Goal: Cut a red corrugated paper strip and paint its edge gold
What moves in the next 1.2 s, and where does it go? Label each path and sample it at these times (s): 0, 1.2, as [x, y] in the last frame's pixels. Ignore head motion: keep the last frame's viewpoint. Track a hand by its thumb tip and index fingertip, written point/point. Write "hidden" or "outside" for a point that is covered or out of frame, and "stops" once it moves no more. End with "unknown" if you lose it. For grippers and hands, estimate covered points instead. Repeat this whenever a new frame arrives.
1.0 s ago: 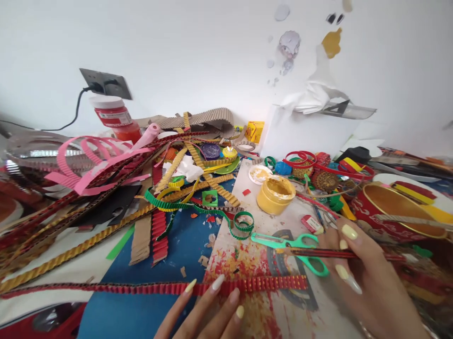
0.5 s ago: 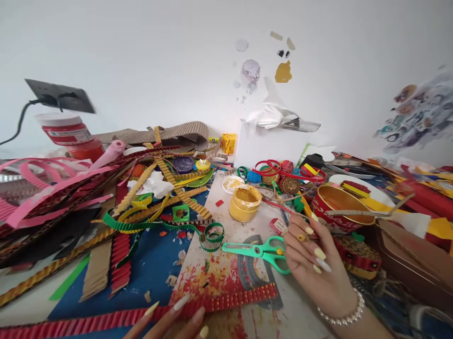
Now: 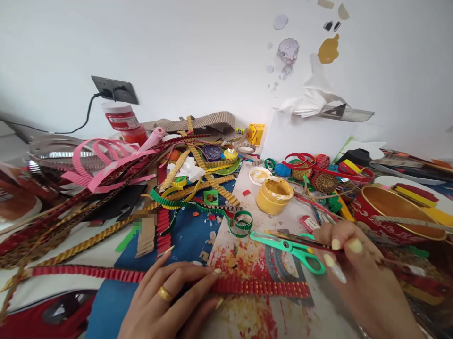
red paintbrush: [336, 250] [319, 264]
right hand: [346, 235]/[338, 254] [308, 264]/[296, 277]

